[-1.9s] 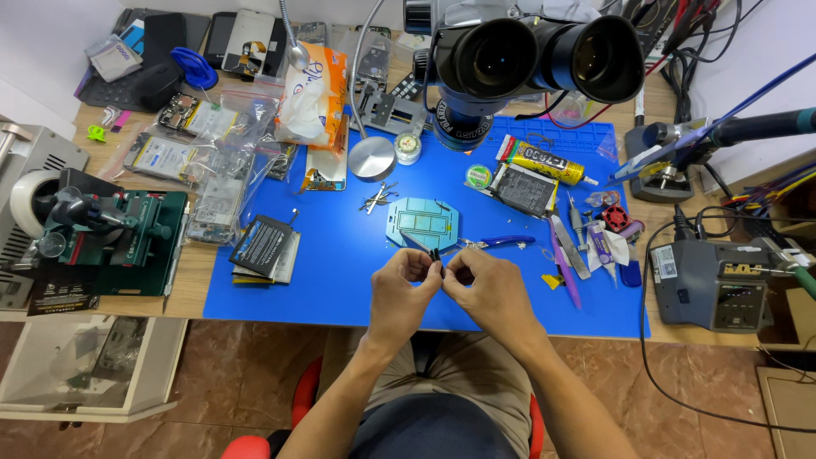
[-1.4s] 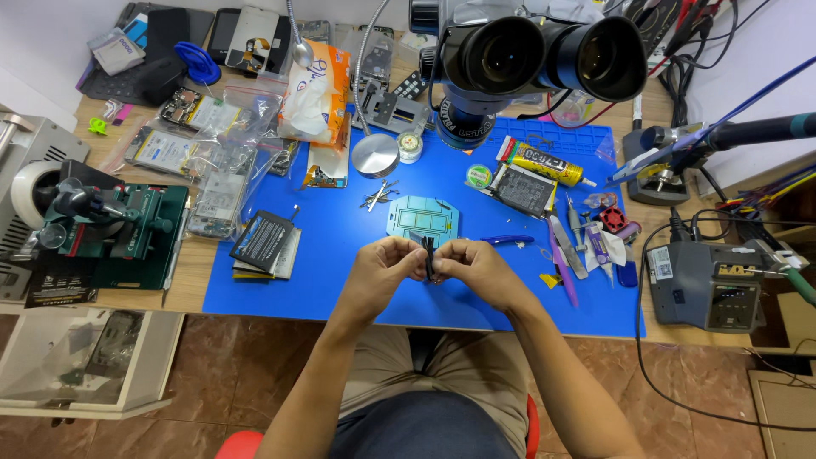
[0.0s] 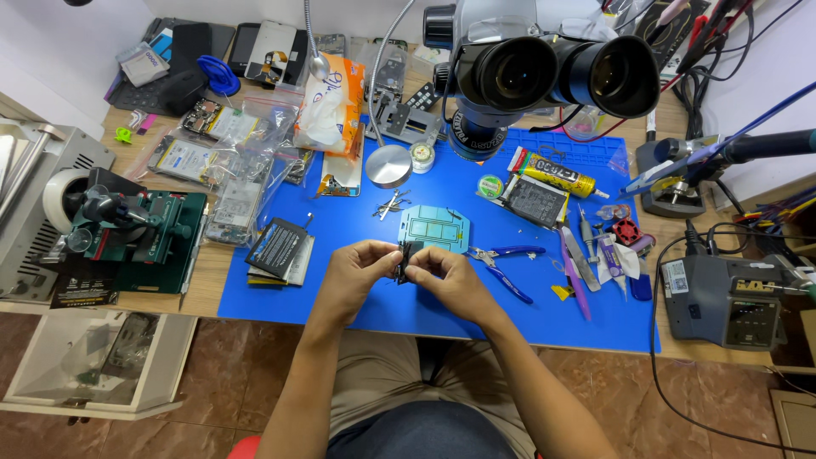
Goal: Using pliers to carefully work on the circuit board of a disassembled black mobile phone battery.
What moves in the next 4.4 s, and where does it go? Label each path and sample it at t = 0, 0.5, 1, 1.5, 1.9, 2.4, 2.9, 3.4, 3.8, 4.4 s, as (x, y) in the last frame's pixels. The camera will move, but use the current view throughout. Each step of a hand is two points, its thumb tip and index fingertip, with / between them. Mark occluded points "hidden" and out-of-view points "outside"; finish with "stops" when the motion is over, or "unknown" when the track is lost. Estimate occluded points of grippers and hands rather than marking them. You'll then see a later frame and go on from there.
black phone battery: (405, 261) (428, 263) (443, 267) (443, 265) (445, 250) (443, 253) (430, 254) (422, 251) (430, 268) (429, 273)
left hand: (400, 254)/(399, 249) (413, 265)/(413, 259) (416, 263)/(420, 258) (415, 260)/(418, 257) (408, 239)/(409, 220) (418, 237)/(418, 226) (420, 246)/(417, 229) (407, 243)/(414, 239) (422, 250)/(427, 245) (432, 260)/(435, 250)
right hand: (406, 269)/(406, 270) (430, 262)/(433, 219) (451, 257)/(451, 245) (455, 251)/(453, 240) (458, 249)/(464, 241) (441, 257)/(451, 257) (415, 274)/(423, 243) (406, 283)/(412, 247) (441, 241)/(438, 237) (450, 243)/(445, 250)

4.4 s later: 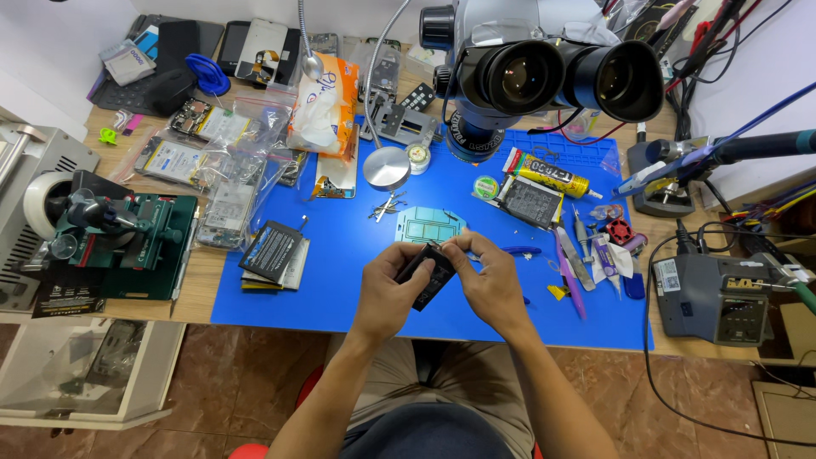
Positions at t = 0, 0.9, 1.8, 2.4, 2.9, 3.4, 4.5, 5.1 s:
black phone battery: (427, 275) (427, 274) (433, 274) (428, 277) (425, 278) (406, 276) (423, 252) (432, 262)
blue-handled cutting pliers: (520, 259) (520, 259) (520, 259) (520, 259) (520, 259) (520, 259) (496, 244) (484, 242)
left hand: (430, 262)/(433, 252) (426, 254)/(428, 241) (437, 256)/(438, 243) (437, 256)/(437, 253) (436, 255)/(436, 252) (407, 248)/(412, 246) (440, 260)/(445, 259) (445, 270)/(451, 270)
right hand: (448, 245)/(443, 252) (468, 227)/(456, 232) (446, 245)/(446, 249) (441, 251)/(439, 256) (441, 247)/(434, 256) (487, 265)/(486, 235) (467, 256)/(466, 246) (458, 261)/(465, 246)

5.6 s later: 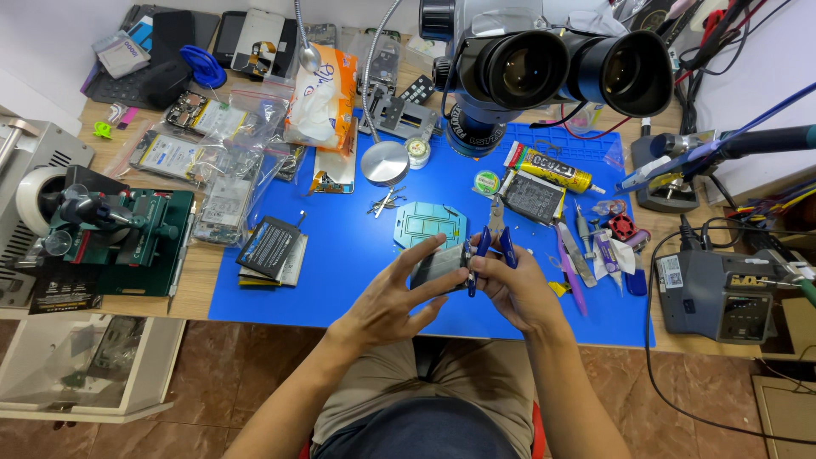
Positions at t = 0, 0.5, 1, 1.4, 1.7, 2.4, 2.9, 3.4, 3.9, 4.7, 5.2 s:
black phone battery: (439, 266) (436, 268) (425, 255) (416, 244) (409, 253) (424, 260) (439, 271) (440, 275) (438, 276) (444, 269) (444, 268)
blue-handled cutting pliers: (493, 240) (495, 237) (471, 265) (475, 273) (483, 261) (460, 272) (467, 276) stops
left hand: (439, 291)/(466, 276) (451, 292)/(461, 263) (437, 270)/(442, 241) (409, 247)/(417, 208) (386, 228)/(427, 223) (439, 263)/(436, 226) (452, 278)/(446, 240) (453, 283)/(451, 245) (454, 285)/(451, 246) (455, 273)/(448, 239) (454, 271)/(448, 237)
right hand: (472, 260)/(471, 244) (476, 241)/(474, 233) (459, 274)/(452, 249) (457, 276)/(457, 253) (486, 255)/(471, 258) (445, 279)/(447, 248) (463, 284)/(460, 252) (456, 285)/(454, 246) (455, 282)/(454, 243) (457, 265)/(437, 252) (459, 265)/(438, 265)

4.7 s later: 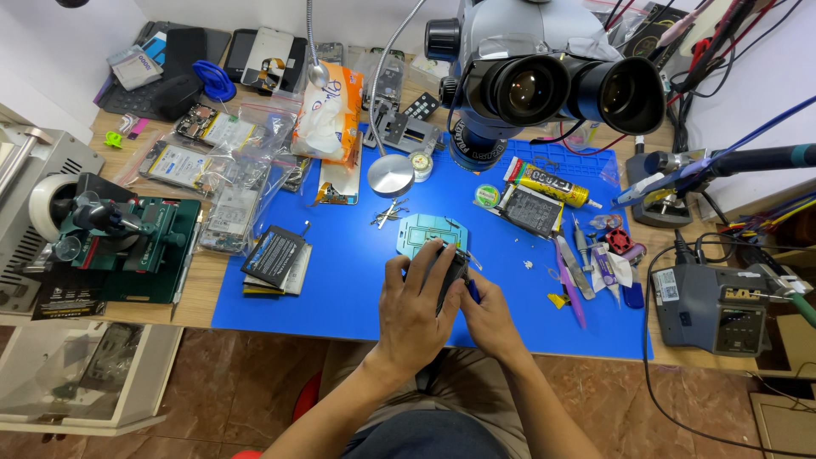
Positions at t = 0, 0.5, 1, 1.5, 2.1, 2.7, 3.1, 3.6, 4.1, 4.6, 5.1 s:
black phone battery: (447, 277) (447, 276) (447, 280) (445, 270) (448, 291) (456, 301) (459, 303) (446, 270) (451, 267) (458, 279) (463, 283)
blue-handled cutting pliers: (471, 286) (472, 285) (481, 284) (473, 285) (474, 290) (488, 301) (488, 303) (469, 275) (475, 274) (485, 281) (489, 284)
left hand: (458, 280)/(452, 247) (457, 279)/(451, 246) (456, 286)/(457, 248) (429, 271)/(450, 245) (457, 300)/(455, 259) (473, 315)/(445, 273) (472, 316)/(449, 279) (461, 280)/(437, 240) (464, 279)/(449, 229) (471, 293)/(458, 236) (475, 297)/(463, 242)
right hand: (459, 275)/(439, 262) (460, 275)/(440, 275) (468, 284)/(455, 273) (461, 291)/(448, 264) (466, 293)/(450, 284) (474, 300)/(455, 297) (468, 299)/(448, 295) (454, 275)/(446, 281) (456, 271)/(450, 256) stops

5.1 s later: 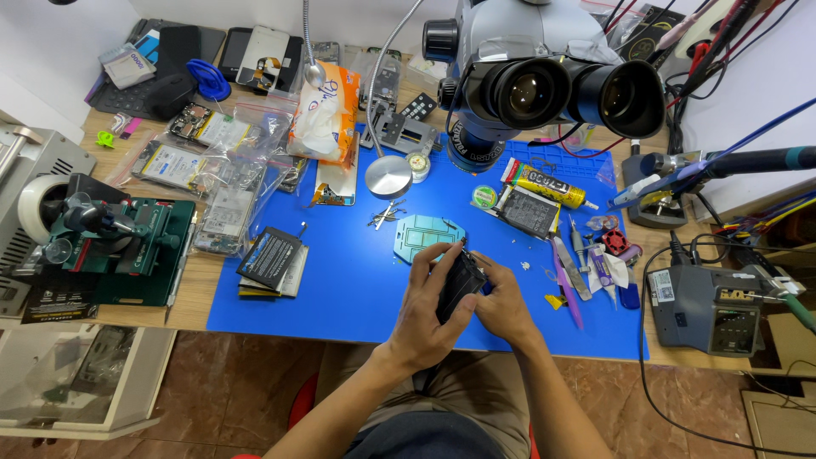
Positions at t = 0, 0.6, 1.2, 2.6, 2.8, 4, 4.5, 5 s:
black phone battery: (460, 284) (452, 284) (457, 284) (461, 286) (463, 286) (457, 282) (437, 267) (435, 268)
blue-handled cutting pliers: (486, 286) (485, 286) (488, 286) (477, 279) (476, 279) (478, 279) (493, 272) (477, 266)
left hand: (473, 299)/(460, 244) (477, 301)/(458, 238) (478, 300)/(462, 239) (471, 310)/(463, 253) (471, 309)/(462, 252) (467, 298)/(459, 244) (449, 278)/(434, 235) (446, 281)/(432, 236)
right hand: (453, 278)/(448, 259) (452, 276)/(447, 261) (458, 281)/(452, 265) (460, 281)/(452, 274) (461, 281)/(452, 273) (463, 269)/(456, 275) (463, 270)/(469, 268) (457, 250)/(455, 266)

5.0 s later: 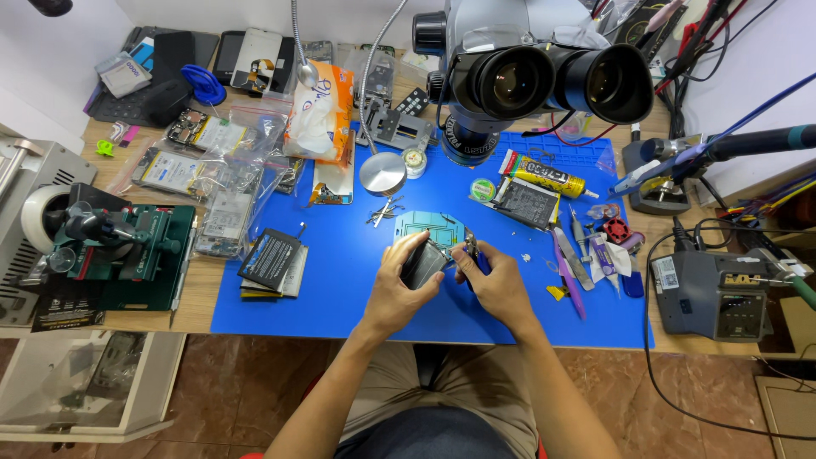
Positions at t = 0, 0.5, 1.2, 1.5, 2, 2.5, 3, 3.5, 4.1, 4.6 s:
black phone battery: (425, 264) (389, 258) (323, 273) (323, 273) (323, 273) (323, 273) (323, 273) (323, 273) (349, 272) (406, 280)
blue-handled cutting pliers: (474, 260) (489, 248) (440, 258) (438, 254) (446, 264) (462, 284) stops
small battery circuit board strip: (453, 251) (467, 244) (419, 236) (413, 231) (409, 228) (411, 234) (425, 238) (395, 219) (423, 222) (424, 246)
left hand: (444, 276)/(428, 232) (400, 276)/(388, 232) (414, 233)/(417, 226) (409, 223)/(411, 221) (401, 218)/(406, 218) (397, 227)/(403, 220) (387, 231)/(390, 234) (352, 223)/(359, 230) (391, 287)/(378, 245) (404, 263)/(425, 255)
right hand: (454, 245)/(453, 261) (474, 235)/(467, 250) (431, 243)/(428, 260) (428, 246)/(437, 255) (438, 269)/(455, 245) (419, 243)/(424, 239) (416, 245)/(419, 241) (407, 218)/(407, 217) (425, 225)/(418, 221) (439, 246)/(434, 247)

